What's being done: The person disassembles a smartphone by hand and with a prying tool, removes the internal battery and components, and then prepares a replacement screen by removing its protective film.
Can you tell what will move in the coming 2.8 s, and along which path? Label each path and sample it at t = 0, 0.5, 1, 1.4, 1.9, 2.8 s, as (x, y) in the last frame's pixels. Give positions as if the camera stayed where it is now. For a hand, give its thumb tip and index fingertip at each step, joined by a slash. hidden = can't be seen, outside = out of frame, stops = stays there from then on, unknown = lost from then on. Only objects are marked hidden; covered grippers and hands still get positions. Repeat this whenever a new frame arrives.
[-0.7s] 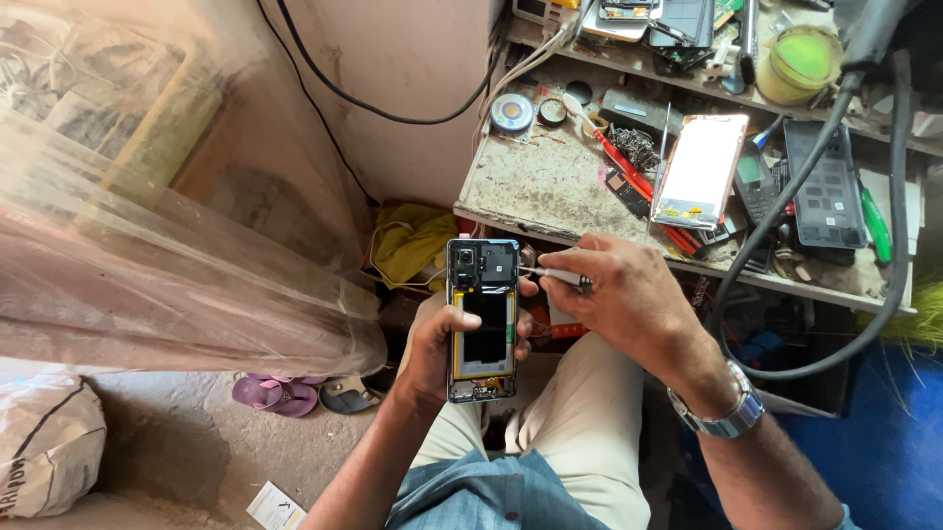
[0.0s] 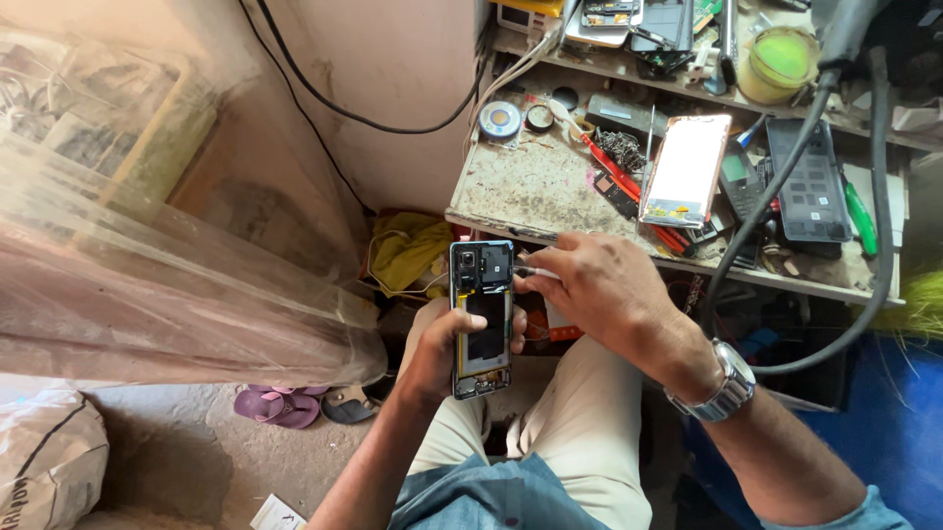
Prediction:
opened smartphone: (482, 319) (483, 319) (481, 318) (488, 271) (494, 251) (477, 269)
small silver screwdriver: (545, 274) (534, 270) (529, 268) (544, 238) (563, 202) hidden
left hand: (477, 322)/(516, 289) (478, 324)/(514, 296) (480, 323)/(516, 286) (489, 272)/(527, 243) (495, 249)/(533, 224) (458, 254)/(513, 219)
right hand: (529, 280)/(533, 263) (527, 285)/(531, 264) (514, 279)/(534, 265) (533, 225)/(548, 189) (536, 217)/(554, 183) (553, 189)/(561, 189)

